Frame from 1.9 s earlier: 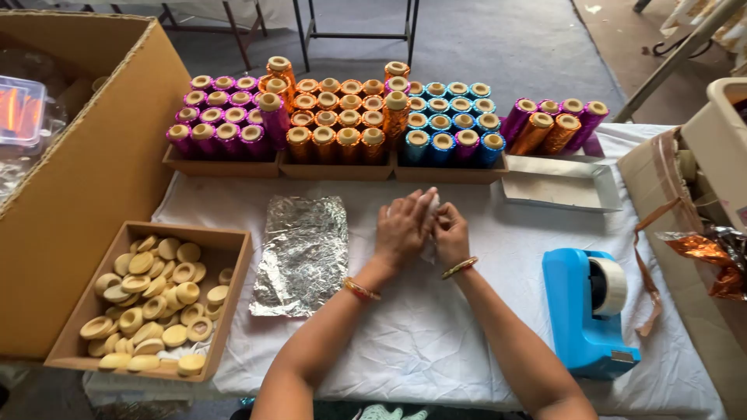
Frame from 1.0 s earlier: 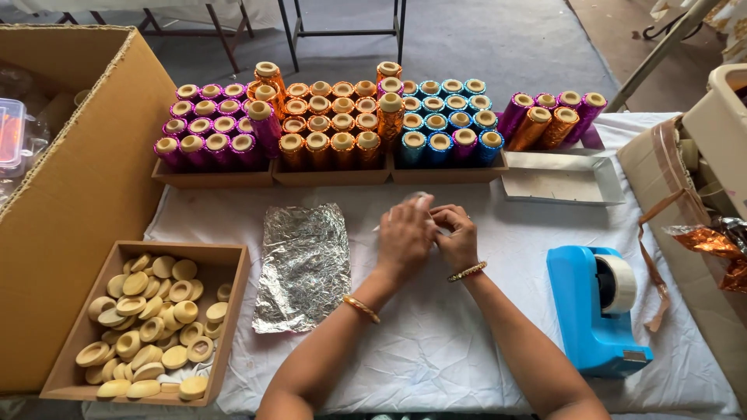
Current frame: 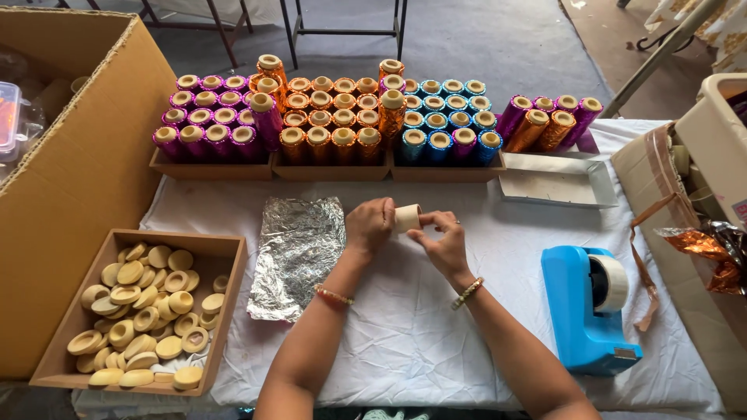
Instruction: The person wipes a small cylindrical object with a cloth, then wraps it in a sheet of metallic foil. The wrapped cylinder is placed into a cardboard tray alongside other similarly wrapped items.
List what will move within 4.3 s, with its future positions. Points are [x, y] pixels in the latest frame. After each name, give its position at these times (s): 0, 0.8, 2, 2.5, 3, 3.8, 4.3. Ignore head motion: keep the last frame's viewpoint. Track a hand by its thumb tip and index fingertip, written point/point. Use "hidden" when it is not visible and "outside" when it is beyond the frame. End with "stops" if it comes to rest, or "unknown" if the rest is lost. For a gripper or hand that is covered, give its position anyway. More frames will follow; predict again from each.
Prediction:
left hand: [393, 201]/[392, 213] [422, 212]/[427, 212] [392, 196]/[396, 207] [394, 195]/[398, 206] [397, 199]/[399, 211] [408, 202]/[415, 205] [411, 207]/[416, 212]

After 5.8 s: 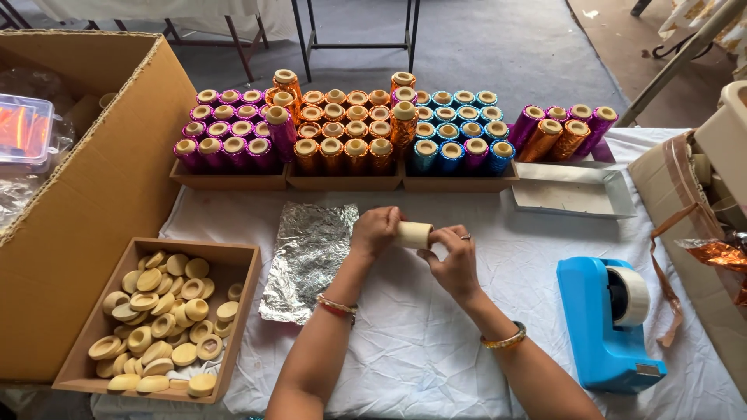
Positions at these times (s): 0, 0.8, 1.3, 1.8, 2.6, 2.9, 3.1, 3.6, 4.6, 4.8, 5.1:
left hand: [401, 210]/[405, 222] [427, 222]/[427, 223] [420, 218]/[420, 220] [411, 218]/[412, 223] [414, 217]/[411, 225] [412, 217]/[411, 226] [412, 218]/[411, 226] [410, 218]/[409, 227] [424, 219]/[428, 224] [404, 210]/[406, 221] [425, 222]/[430, 216]
right hand: [419, 249]/[427, 245] [424, 247]/[428, 243] [426, 246]/[433, 240] [424, 247]/[433, 242] [436, 352]/[427, 375] outside outside outside [420, 246]/[420, 242] [422, 245]/[422, 247] [421, 242]/[423, 239]

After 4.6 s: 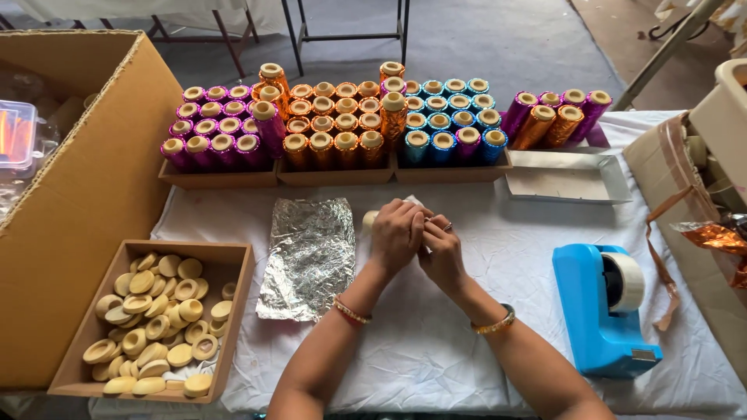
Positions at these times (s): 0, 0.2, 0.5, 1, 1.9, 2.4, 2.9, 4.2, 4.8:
cream cylindrical tube: [389, 223] [397, 224] [394, 228] [403, 226] [402, 225] [389, 229] [396, 229] [405, 225] [407, 226]
small white wiping cloth: [413, 203] [410, 201] [406, 199] [406, 216] [411, 216] [424, 220] [426, 211] [409, 211] [407, 212]
left hand: [418, 210]/[422, 215] [398, 202]/[401, 213] [419, 213]/[424, 207] [404, 209]/[405, 216] [406, 207]/[408, 216] [419, 214]/[420, 218] [427, 216]/[427, 210] [405, 206]/[410, 211] [404, 206]/[409, 214]

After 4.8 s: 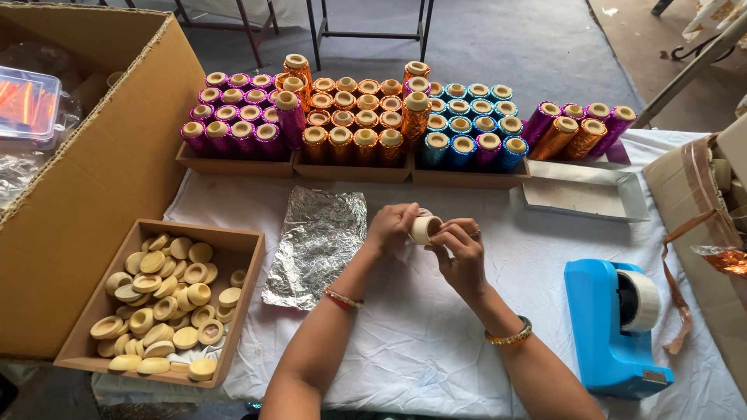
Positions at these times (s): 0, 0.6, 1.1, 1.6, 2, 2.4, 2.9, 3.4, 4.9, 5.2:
cream cylindrical tube: [420, 228] [449, 226] [442, 229] [435, 231] [432, 230] [422, 238] [421, 237] [424, 234] [432, 233] [438, 227]
small white wiping cloth: [420, 213] [407, 209] [437, 210] [418, 237] [414, 232] [409, 235] [407, 234] [407, 234] [419, 238] [424, 234]
left hand: [418, 208]/[421, 216] [396, 194]/[403, 200] [452, 224]/[450, 209] [407, 199]/[412, 196] [404, 199]/[413, 198] [398, 197]/[407, 194] [396, 198]/[404, 195] [399, 197]/[408, 197] [415, 199]/[435, 213] [409, 195]/[427, 209]
right hand: [426, 243]/[434, 242] [430, 238]/[456, 200] [434, 241]/[447, 210] [428, 237]/[431, 217] [423, 244]/[426, 217] [414, 251]/[418, 217] [416, 253]/[419, 218] [416, 255]/[420, 221] [430, 244]/[444, 248] [430, 240]/[451, 217]

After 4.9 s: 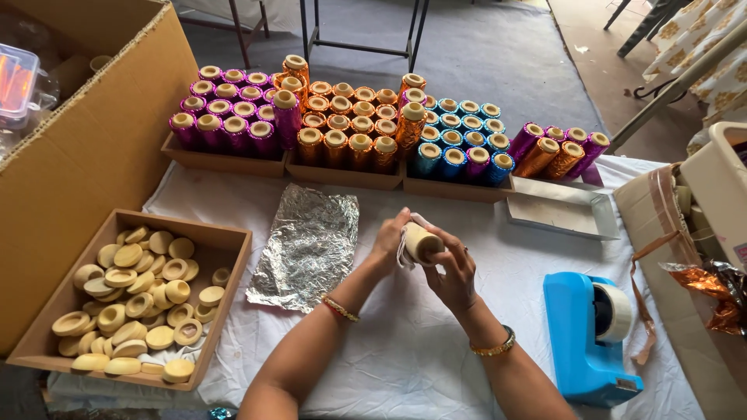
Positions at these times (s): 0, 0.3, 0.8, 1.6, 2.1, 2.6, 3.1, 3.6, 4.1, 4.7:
cream cylindrical tube: [419, 241] [427, 236] [443, 242] [428, 231] [430, 235] [415, 235] [421, 238] [407, 232] [419, 240] [415, 240]
small white wiping cloth: [405, 246] [412, 242] [433, 225] [420, 248] [412, 244] [391, 188] [435, 233] [436, 238] [414, 233] [395, 208]
left hand: [403, 208]/[421, 223] [400, 203]/[415, 218] [436, 237]/[435, 227] [403, 212]/[424, 210] [418, 211]/[427, 220] [392, 202]/[396, 191] [425, 223]/[427, 220] [437, 226]/[431, 227] [419, 225]/[414, 228] [398, 199]/[400, 191]
right hand: [418, 252]/[432, 256] [419, 247]/[441, 226] [453, 228]/[440, 240] [409, 254]/[434, 211] [421, 254]/[435, 219] [416, 247]/[429, 221] [417, 249]/[429, 226] [422, 249]/[434, 232] [415, 255]/[431, 232] [411, 256]/[427, 228]

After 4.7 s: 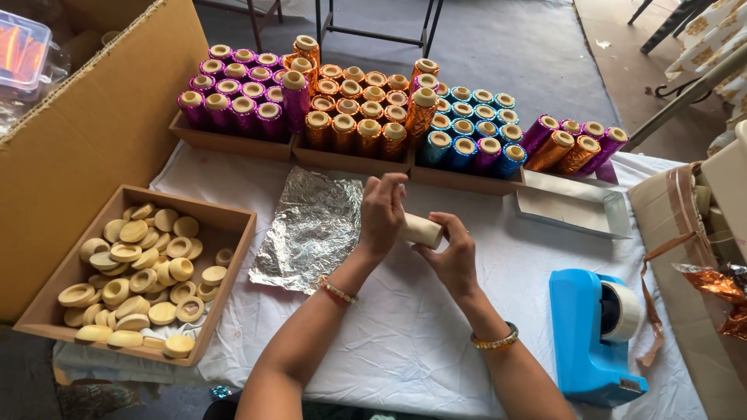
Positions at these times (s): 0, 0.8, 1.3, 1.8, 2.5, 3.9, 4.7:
small white wiping cloth: [399, 196] [434, 228] [428, 228] [420, 217] [422, 226] stops
left hand: [403, 187]/[405, 179] [430, 219]/[427, 222] [419, 211]/[417, 216] [413, 205]/[412, 210] [413, 209]/[411, 216] [419, 208]/[416, 216] [419, 210]/[417, 201]
right hand: [414, 246]/[432, 218] [412, 250]/[428, 223] [415, 247]/[429, 227] [415, 244]/[432, 220] [412, 248]/[426, 227] [411, 249]/[424, 236] [404, 253]/[419, 229]

